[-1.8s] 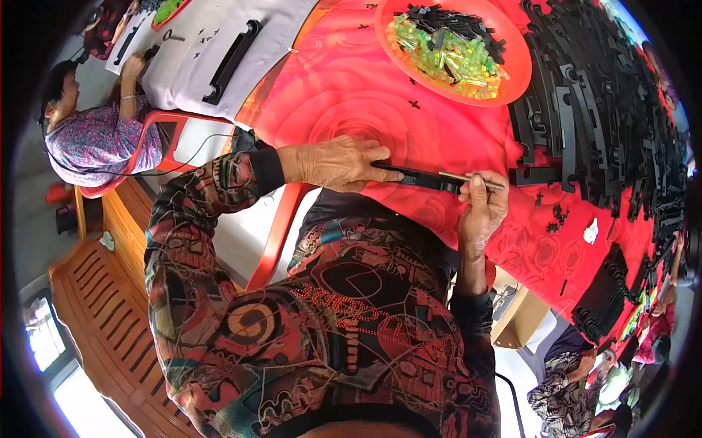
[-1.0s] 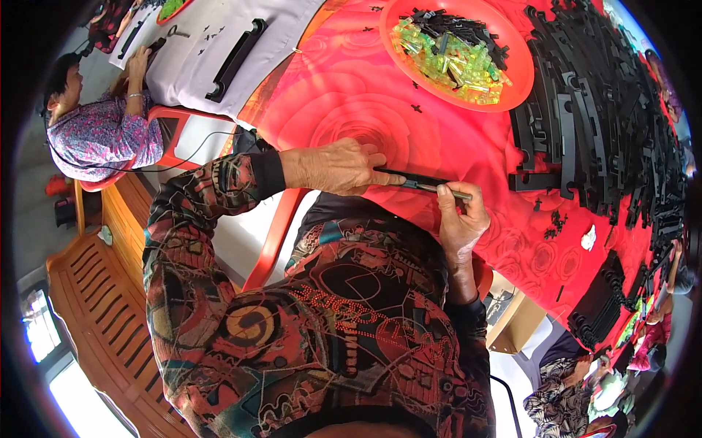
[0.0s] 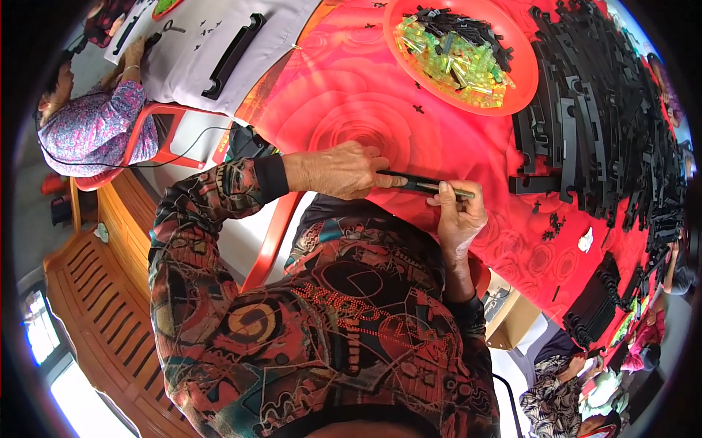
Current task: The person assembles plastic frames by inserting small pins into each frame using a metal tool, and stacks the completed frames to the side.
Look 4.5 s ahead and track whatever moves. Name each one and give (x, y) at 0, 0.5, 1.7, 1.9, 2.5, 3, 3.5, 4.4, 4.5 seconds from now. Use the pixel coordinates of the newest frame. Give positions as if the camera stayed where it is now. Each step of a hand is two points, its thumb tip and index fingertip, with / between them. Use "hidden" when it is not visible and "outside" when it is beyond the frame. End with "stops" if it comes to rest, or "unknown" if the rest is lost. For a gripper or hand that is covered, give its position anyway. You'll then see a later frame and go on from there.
metal tweezers: (446, 189) (471, 200) (454, 193) (458, 197) (445, 196) (415, 218) (416, 227) hidden hidden
black plastic frame: (412, 182) (387, 174) (247, 50) (259, 43) (243, 59) stops
black plastic frame: hidden hidden hidden hidden (587, 156) (587, 156) (556, 212) (412, 160) (410, 158)
left hand: (366, 188)/(405, 180) (349, 188)/(359, 179) (244, 71)/(231, 69) (251, 66)/(239, 63) (405, 114)/(429, 104) (508, 145)/(520, 144) (541, 213)/(564, 212) (397, 171)/(399, 139) (387, 170)/(389, 138)
right hand: (441, 184)/(448, 185) (477, 194)/(481, 194) (460, 188)/(459, 191) (461, 192)/(463, 193) (446, 190)/(451, 190) (408, 212)/(417, 216) (402, 216)/(415, 217) (517, 174)/(508, 175) (510, 148)/(511, 144)

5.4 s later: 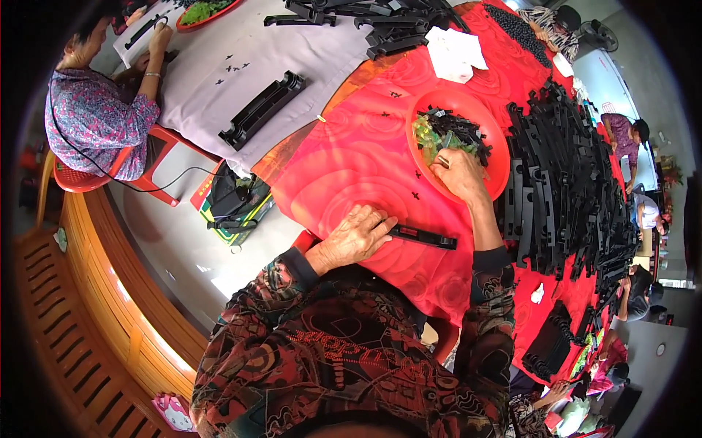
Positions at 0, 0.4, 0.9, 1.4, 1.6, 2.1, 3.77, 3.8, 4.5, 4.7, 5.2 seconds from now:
metal tweezers: hidden hidden (442, 237) (424, 242) (422, 243) hidden (420, 237) (420, 237) (431, 238) (428, 237) (421, 235)
small translucent green pin: hidden hidden (418, 229) (409, 233) stops
left hand: (387, 239)/(394, 219) (388, 236)/(392, 208) (381, 242)/(394, 214) (389, 251)/(403, 233) (386, 245)/(399, 232) (385, 244)/(399, 231) (383, 243)/(387, 223) stops
right hand: (435, 166)/(439, 164) (435, 165)/(440, 159) (429, 233)/(433, 228) (415, 235)/(421, 229) (412, 235)/(420, 232) (415, 249)/(419, 232) (413, 234)/(417, 230) (413, 234)/(416, 230) (424, 236)/(431, 234) (421, 236)/(427, 234) (412, 233)/(419, 231)

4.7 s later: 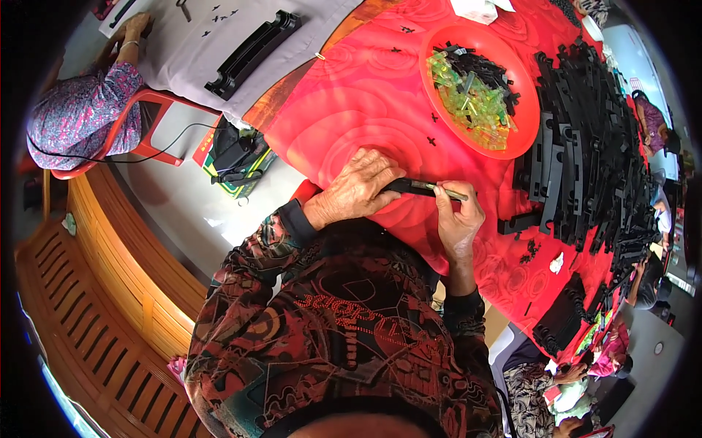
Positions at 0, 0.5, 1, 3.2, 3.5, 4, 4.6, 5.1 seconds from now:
metal tweezers: (445, 192) (437, 189) (482, 185) hidden (443, 209) (454, 213) (463, 191) (460, 191)
black plastic frame: (421, 188) (424, 188) (428, 189) (425, 191) (425, 191) (425, 191) (407, 185) (406, 185)
small black plastic strip: hidden hidden hidden (460, 157) (425, 199) (423, 204) (429, 186) (428, 185)
left hand: (393, 199)/(399, 174) (394, 195)/(402, 173) (398, 200)/(404, 169) (405, 169)/(401, 154) (414, 199)/(414, 192) (410, 195)/(407, 195) (369, 189)/(373, 172) (371, 191)/(375, 172)
right hand: (437, 189)/(444, 188) (427, 185)/(434, 184) (478, 175)/(478, 173) (461, 165)/(467, 172) (432, 207)/(441, 207) (436, 208)/(436, 207) (444, 182)/(450, 197) (446, 181)/(453, 198)

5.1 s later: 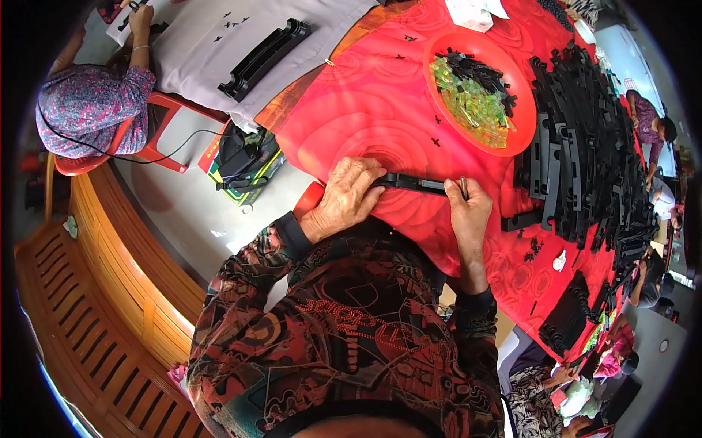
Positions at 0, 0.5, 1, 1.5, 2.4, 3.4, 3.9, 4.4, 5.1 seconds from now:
metal tweezers: (464, 189) (459, 186) (453, 187) (452, 187) (451, 192) (455, 195) (493, 202) (473, 198) (493, 212)
black plastic frame: (412, 183) (411, 182) (429, 185) (431, 184) (439, 186) (445, 186) (448, 186) (444, 185) (444, 191)
left hand: (378, 190)/(382, 171) (378, 190)/(383, 171) (406, 202)/(419, 184) (397, 196)/(418, 183) (393, 195)/(425, 184) (397, 198)/(430, 188) (400, 192)/(433, 184) (398, 189)/(432, 182) (410, 198)/(440, 189)
right hand: (450, 180)/(457, 197) (446, 178)/(453, 194) (443, 178)/(449, 189) (442, 179)/(449, 189) (442, 188)/(450, 193) (448, 189)/(453, 193) (487, 193)/(485, 189) (470, 194)/(473, 189) (508, 209)/(492, 205)

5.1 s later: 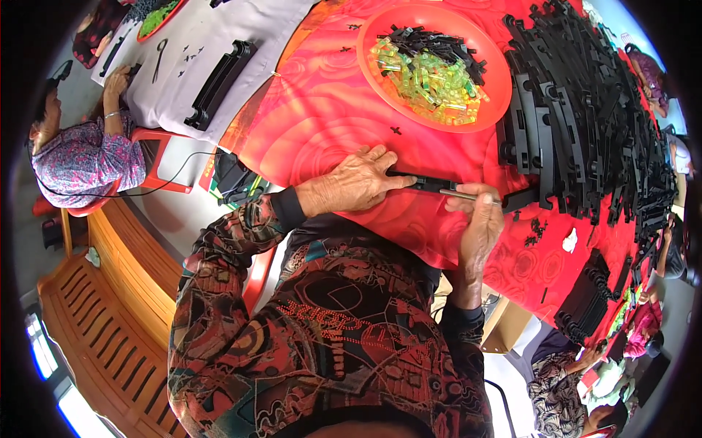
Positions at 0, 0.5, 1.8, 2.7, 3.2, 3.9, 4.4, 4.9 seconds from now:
metal tweezers: (469, 197) (458, 196) (451, 187) (467, 194) (480, 224) (486, 226) (438, 199) (418, 196)
black plastic frame: (410, 181) (408, 181) (412, 183) (410, 180) (410, 181) (396, 179) (386, 188) (384, 191)
left hand: (382, 192)/(411, 179) (380, 189)/(397, 178) (382, 195)/(415, 181) (394, 192)/(399, 178) (400, 168)/(432, 173) (374, 193)/(377, 171) (357, 206)/(370, 189) (359, 206)/(370, 192)
right hand: (486, 191)/(469, 188) (452, 193)/(454, 187) (443, 181)/(446, 180) (463, 188)/(463, 185) (480, 217)/(480, 215) (487, 222)/(488, 216) (431, 198)/(440, 190) (411, 193)/(423, 191)

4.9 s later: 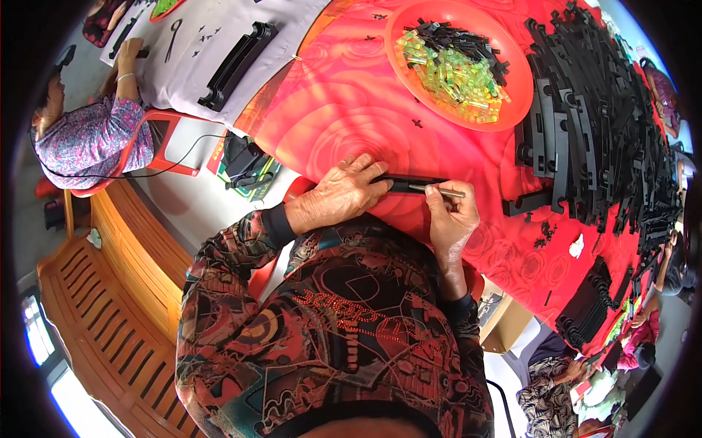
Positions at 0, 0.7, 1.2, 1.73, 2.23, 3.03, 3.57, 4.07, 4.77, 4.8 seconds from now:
metal tweezers: (437, 191) (436, 190) (436, 185) (459, 194) (458, 199) (454, 199) (454, 200) (476, 219) hidden hidden
black plastic frame: (403, 184) (406, 183) (401, 186) (234, 93) (234, 66) (236, 62) (254, 52) (265, 69) stops
black plastic frame: (530, 201) (530, 201) (530, 201) (530, 201) (530, 201) (530, 201) (530, 201) (532, 203) (548, 217) (550, 219)
left hand: (376, 196)/(388, 183) (375, 197)/(387, 184) (377, 192)/(380, 182) (269, 97)/(261, 92) (257, 80)/(248, 77) (257, 75)/(247, 78) (259, 71)/(248, 74) (252, 70)/(234, 65) (342, 122)/(342, 116) (342, 123)/(341, 117)
right hand: (430, 188)/(442, 186) (425, 184)/(434, 189) (429, 180)/(439, 183) (460, 189)/(467, 190) (456, 193)/(463, 195) (452, 193)/(458, 195) (452, 194)/(461, 196) (498, 205)/(487, 206) (537, 227)/(548, 231) (546, 236)/(552, 240)

